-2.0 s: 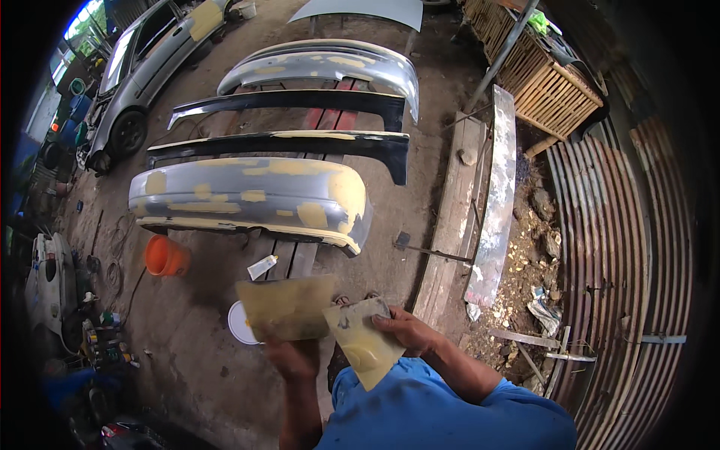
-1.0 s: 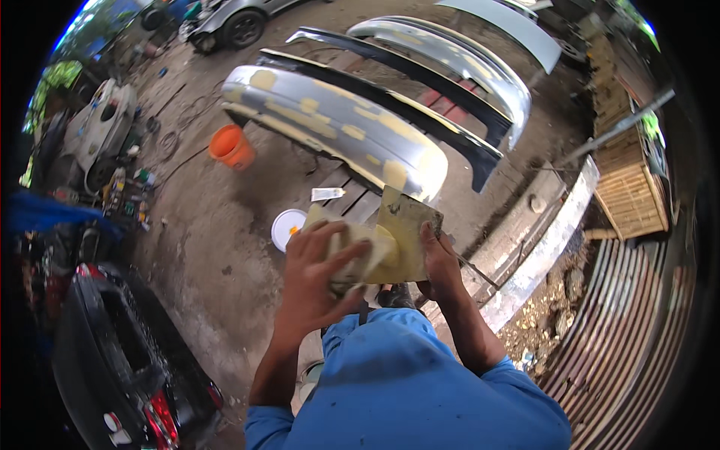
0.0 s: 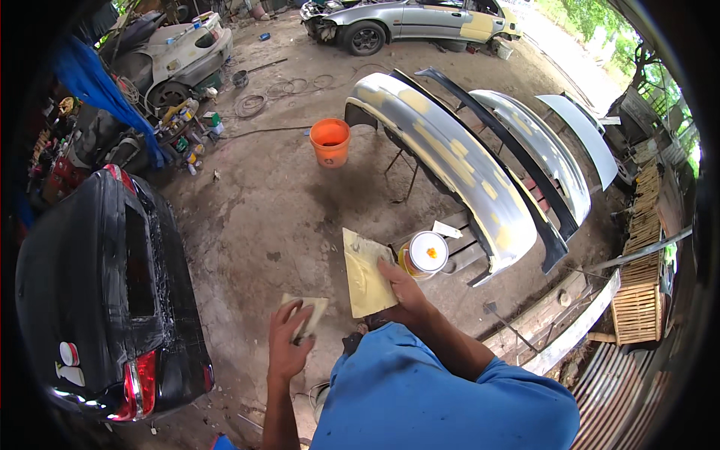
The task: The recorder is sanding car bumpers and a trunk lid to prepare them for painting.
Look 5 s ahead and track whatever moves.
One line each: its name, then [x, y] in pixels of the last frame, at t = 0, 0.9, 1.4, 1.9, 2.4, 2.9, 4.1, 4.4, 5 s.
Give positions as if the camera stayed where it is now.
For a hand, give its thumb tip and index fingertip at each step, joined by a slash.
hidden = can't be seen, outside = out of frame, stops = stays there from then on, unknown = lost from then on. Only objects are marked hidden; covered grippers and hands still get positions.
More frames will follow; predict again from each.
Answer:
wide flat putty spreader: [304, 315] [220, 177] [265, 111] [363, 79] [391, 82] [398, 88] [361, 84] [362, 86] [376, 90]
metal plate with yellow putty blob: [368, 273] [266, 171] [271, 127] [364, 91] [386, 88] [395, 93] [372, 86] [373, 88] [387, 91]
left hand: [311, 337]/[306, 308] [204, 180]/[215, 173] [249, 112]/[267, 112] [293, 115]/[295, 111] [331, 112]/[336, 106] [349, 111]/[350, 108] [354, 83]/[362, 74] [356, 83]/[364, 77] [345, 105]/[348, 107]
right hand: [379, 262]/[356, 264] [273, 156]/[265, 166] [281, 116]/[275, 125] [370, 84]/[367, 87] [394, 83]/[389, 85] [404, 89]/[397, 89] [376, 81]/[372, 86] [377, 82]/[373, 88] [391, 86]/[385, 91]

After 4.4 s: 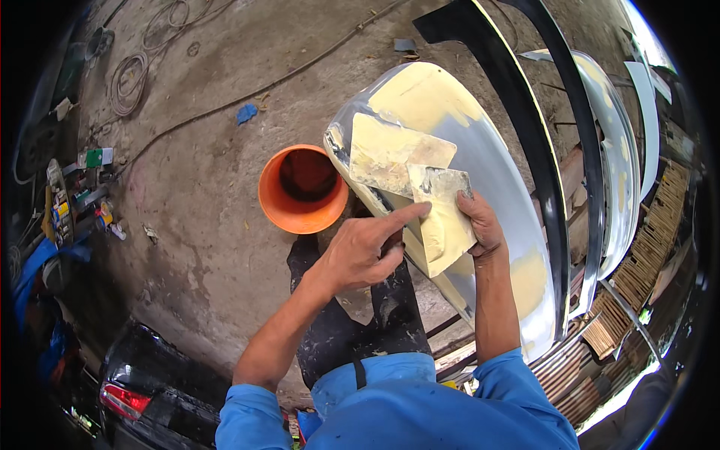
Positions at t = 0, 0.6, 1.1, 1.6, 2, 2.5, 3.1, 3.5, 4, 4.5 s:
wide flat putty spreader: [394, 156] [433, 147] [428, 148] [425, 145] [419, 144] [407, 148] [408, 147] [419, 146] [420, 144] [410, 140]
metal plate with yellow putty blob: [442, 217] [477, 205] [472, 205] [470, 203] [464, 201] [456, 205] [455, 202] [465, 201] [467, 200] [458, 194]
left hand: [394, 250]/[423, 204] [334, 170]/[339, 152] [369, 206]/[360, 174] [340, 166]/[338, 148] [373, 206]/[357, 174] [386, 257]/[386, 221] [416, 259]/[440, 213] [349, 215]/[353, 185] [356, 190]/[348, 163] [412, 260]/[396, 227]
right hand: [461, 192]/[437, 181] [492, 185]/[467, 174] [487, 185]/[464, 175] [486, 184]/[462, 174] [482, 180]/[459, 174] [474, 185]/[449, 177] [471, 184]/[447, 175] [479, 183]/[456, 175] [480, 180]/[458, 174] [474, 175]/[449, 172]

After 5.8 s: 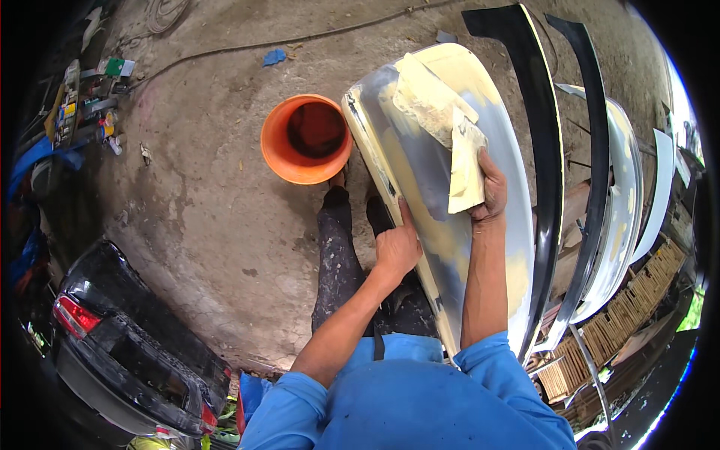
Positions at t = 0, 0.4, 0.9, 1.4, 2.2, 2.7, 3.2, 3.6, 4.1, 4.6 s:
wide flat putty spreader: [430, 101] [432, 100] [402, 93] [460, 198] [490, 301] [495, 304] [494, 310] [509, 328] [492, 352] [406, 354]
metal plate with yellow putty blob: [466, 162] [468, 163] [439, 152] [475, 270] [477, 340] [483, 340] [481, 345] [490, 359] [466, 376] [394, 379]
left hand: [411, 241]/[392, 199] [376, 210]/[371, 171] [289, 284]/[274, 267] [364, 303]/[376, 268] [404, 358]/[426, 336] [414, 292]/[422, 263] [418, 312]/[423, 279] [421, 308]/[426, 276] [309, 298]/[308, 275] [261, 319]/[235, 291]
right hand: [485, 151]/[461, 139] [485, 151]/[461, 138] [468, 142]/[442, 132] [501, 263]/[480, 239] [493, 339]/[485, 322] [496, 338]/[491, 327] [495, 343]/[489, 331] [501, 359]/[497, 348] [478, 376]/[475, 363] [416, 383]/[401, 366]

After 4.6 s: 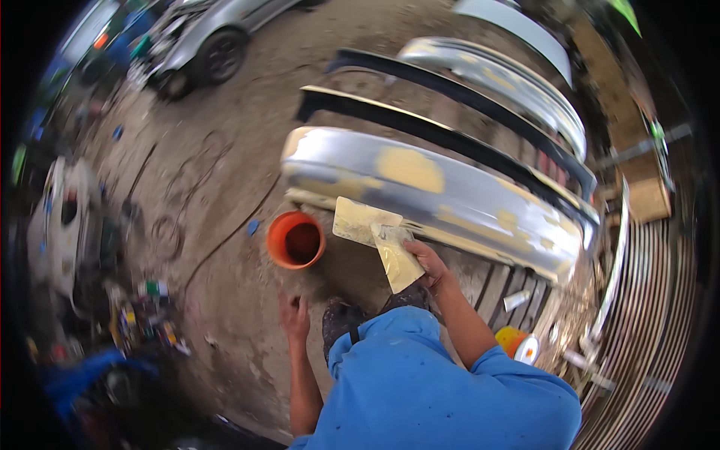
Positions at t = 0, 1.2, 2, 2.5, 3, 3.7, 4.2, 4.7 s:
wide flat putty spreader: [363, 222] [131, 257] [131, 163] [155, 93] [191, 37] outside outside outside
metal plate with yellow putty blob: [396, 256] [152, 262] [142, 182] [161, 106] [211, 37] outside outside outside
left hand: [302, 301]/[275, 283] [131, 275]/[134, 249] [123, 200]/[137, 174] [147, 101]/[158, 95] [188, 48]/[199, 35] outside outside outside
right hand: [405, 241]/[387, 244] [144, 248]/[149, 250] [140, 169]/[145, 168] [162, 96]/[166, 99] [215, 30]/[216, 38] outside outside outside

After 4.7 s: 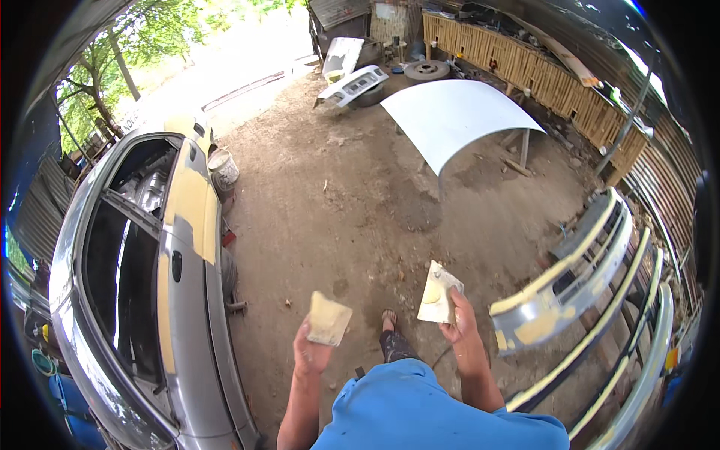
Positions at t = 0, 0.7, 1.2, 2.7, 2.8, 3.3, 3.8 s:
wide flat putty spreader: [327, 319] [307, 167] [322, 99] [351, 53] [353, 52] [356, 50] [358, 53]
metal plate with yellow putty blob: [439, 294] [384, 149] [382, 108] [372, 50] [372, 48] [372, 47] [365, 55]
left hand: [311, 328]/[326, 308] [286, 167]/[302, 163] [307, 97]/[319, 98] [352, 53]/[351, 53] [355, 52]/[353, 52] [359, 50]/[357, 50] [363, 52]/[359, 52]
right hand: [452, 287]/[438, 282] [392, 142]/[384, 146] [387, 103]/[382, 106] [375, 46]/[372, 49] [375, 45]/[372, 47] [373, 44]/[370, 47] [365, 53]/[363, 56]

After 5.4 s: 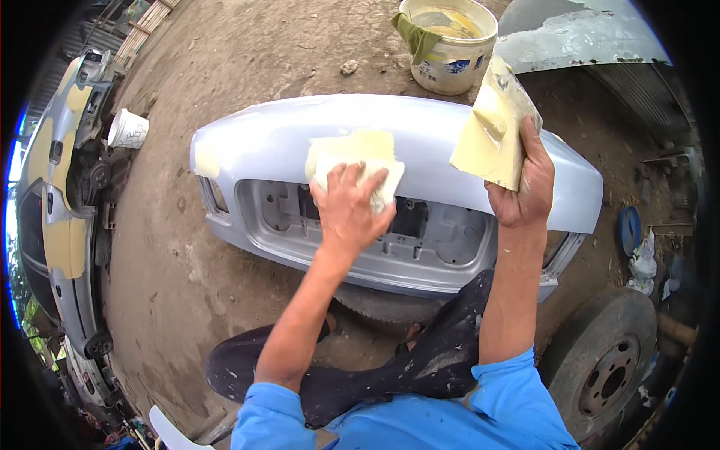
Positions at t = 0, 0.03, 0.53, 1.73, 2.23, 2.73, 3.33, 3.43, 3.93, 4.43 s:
wide flat putty spreader: [358, 182] [360, 190] [352, 151] [317, 214] [351, 162] [354, 148] [351, 189] [351, 159] [363, 202] [332, 158]
metal plate with yellow putty blob: [495, 126] [493, 125] [475, 118] [413, 157] [478, 119] stops
left hand: [386, 203]/[380, 174] [387, 212]/[382, 182] [383, 168]/[375, 139] [344, 250]/[335, 197] [376, 191]/[373, 159] [380, 163]/[373, 140] [378, 208]/[371, 177] [380, 179]/[371, 150] [389, 224]/[381, 193] [362, 173]/[355, 146]
right hand: [533, 119]/[504, 96] [532, 118]/[502, 96] [515, 111]/[484, 90] [432, 130]/[414, 128] [510, 107]/[495, 95] [513, 107]/[498, 96] [508, 107]/[493, 95] [507, 106]/[491, 94] stops

